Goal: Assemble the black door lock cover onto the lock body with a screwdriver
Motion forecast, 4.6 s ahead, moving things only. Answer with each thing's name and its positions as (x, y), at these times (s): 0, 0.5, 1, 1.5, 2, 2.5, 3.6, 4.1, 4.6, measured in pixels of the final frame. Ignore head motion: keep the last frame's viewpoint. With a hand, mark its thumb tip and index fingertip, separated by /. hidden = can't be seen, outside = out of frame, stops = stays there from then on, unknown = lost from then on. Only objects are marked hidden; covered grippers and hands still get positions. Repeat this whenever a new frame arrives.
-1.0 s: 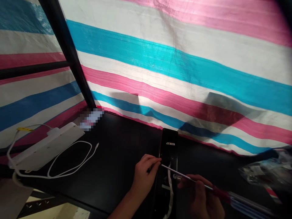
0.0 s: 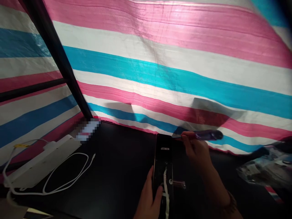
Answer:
screwdriver with red and clear purple handle: (194, 135) (188, 128) (189, 131) (187, 130) (189, 130) (188, 130) (192, 130) (196, 139) (201, 152)
right hand: (183, 137)/(180, 136) (181, 133)/(178, 133) (181, 136)/(178, 135) (179, 134)/(179, 134) (181, 137)/(178, 134) (180, 136)/(177, 133) (181, 134)/(178, 130) (182, 139)/(179, 130) (187, 145)/(184, 146)

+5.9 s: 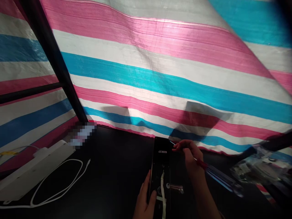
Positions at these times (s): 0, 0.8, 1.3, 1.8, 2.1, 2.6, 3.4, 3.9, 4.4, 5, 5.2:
screwdriver with red and clear purple handle: (199, 163) (196, 162) (198, 163) (198, 165) (196, 160) (198, 155) (194, 164) (196, 168) (194, 158) (179, 122) (178, 129)
right hand: (182, 148)/(179, 146) (180, 149)/(178, 146) (182, 150)/(180, 146) (181, 150)/(179, 147) (178, 145)/(178, 142) (175, 142)/(179, 148) (174, 148)/(178, 152) (175, 149)/(178, 152) (175, 145)/(179, 150) (169, 132)/(169, 135) (171, 136)/(167, 134)

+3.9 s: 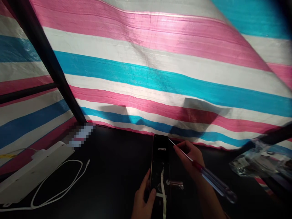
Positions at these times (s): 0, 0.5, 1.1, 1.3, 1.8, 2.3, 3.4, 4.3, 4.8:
screwdriver with red and clear purple handle: (195, 164) (193, 154) (178, 119) (177, 126) (183, 124) (193, 131) (214, 176) (187, 179) (187, 179)
black door lock cover plate: (161, 182) (161, 182) (161, 182) (161, 182) (161, 182) (161, 182) (161, 182) (161, 182) (206, 199)
white wrapped connector cable: (164, 193) (164, 193) (164, 193) (164, 193) (164, 193) (164, 193) (164, 193) (164, 193) (176, 200)
left hand: (153, 186)/(150, 170) (154, 188)/(150, 170) (153, 188)/(149, 170) (153, 188)/(149, 169) (153, 188)/(149, 171) (153, 187)/(150, 170) (144, 176)/(145, 174) (143, 188)/(146, 180) (157, 192)/(160, 178)
right hand: (174, 146)/(177, 149) (174, 142)/(178, 147) (168, 130)/(168, 132) (170, 133)/(166, 132) (172, 130)/(171, 130) (178, 133)/(175, 132) (202, 174)/(194, 170) (160, 162)/(156, 155) unknown

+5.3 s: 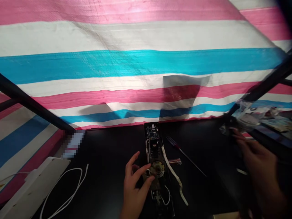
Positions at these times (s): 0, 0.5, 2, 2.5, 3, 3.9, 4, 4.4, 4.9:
black door lock cover plate: (242, 167) (211, 157) stops
white wrapped connector cable: (176, 176) (176, 176) (176, 176) (176, 176) (176, 176) (176, 176) (176, 176) (176, 176) (202, 207)
small brass-colored metal plate: (153, 179) (128, 183) hidden hidden hidden hidden hidden (127, 186) (127, 186)
left hand: (148, 174)/(150, 167) (128, 180)/(128, 171) (148, 137)/(147, 137) (145, 140)/(147, 141) (147, 144)/(150, 141) (148, 144)/(151, 144) (149, 142)/(152, 142) (150, 153)/(152, 147) (150, 165)/(153, 160)
right hand: (232, 139)/(228, 136) (205, 136)/(204, 133) (161, 144)/(160, 137) (160, 147)/(156, 138) (161, 143)/(157, 143) (162, 144)/(155, 141) (162, 144)/(155, 141) (162, 147)/(155, 144) (162, 147)/(156, 144)

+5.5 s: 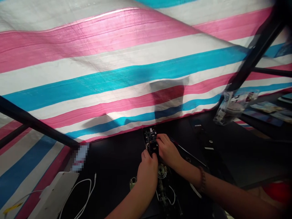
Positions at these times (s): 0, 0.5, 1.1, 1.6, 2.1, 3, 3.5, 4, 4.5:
white wrapped connector cable: (193, 188) (190, 189) (181, 183) (198, 168) (194, 157) stops
left hand: (149, 163)/(155, 160) (150, 163)/(145, 152) (159, 173)/(148, 163) (153, 181)/(152, 173) (153, 181)/(153, 173) (153, 173)/(153, 166) stops
right hand: (161, 145)/(154, 145) (161, 145)/(155, 144) (159, 140)/(156, 142) (176, 142)/(175, 141) (170, 171)/(166, 169) (171, 171)/(169, 159) stops

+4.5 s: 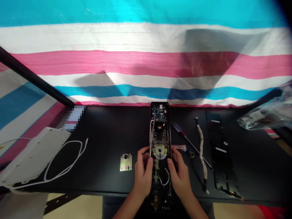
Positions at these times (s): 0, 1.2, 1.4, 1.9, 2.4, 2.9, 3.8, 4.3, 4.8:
left hand: (150, 156)/(149, 149) (133, 148)/(144, 144) (129, 149)/(142, 144) (125, 147)/(137, 137) (144, 149)/(148, 146) (139, 149)/(148, 144) (159, 168)/(150, 145) (158, 166)/(150, 145) (157, 164)/(150, 146)
right hand: (169, 160)/(169, 147) (185, 161)/(176, 152) (197, 160)/(177, 150) (211, 154)/(183, 142) (173, 155)/(168, 148) (170, 157)/(167, 149) (162, 166)/(165, 147) stops

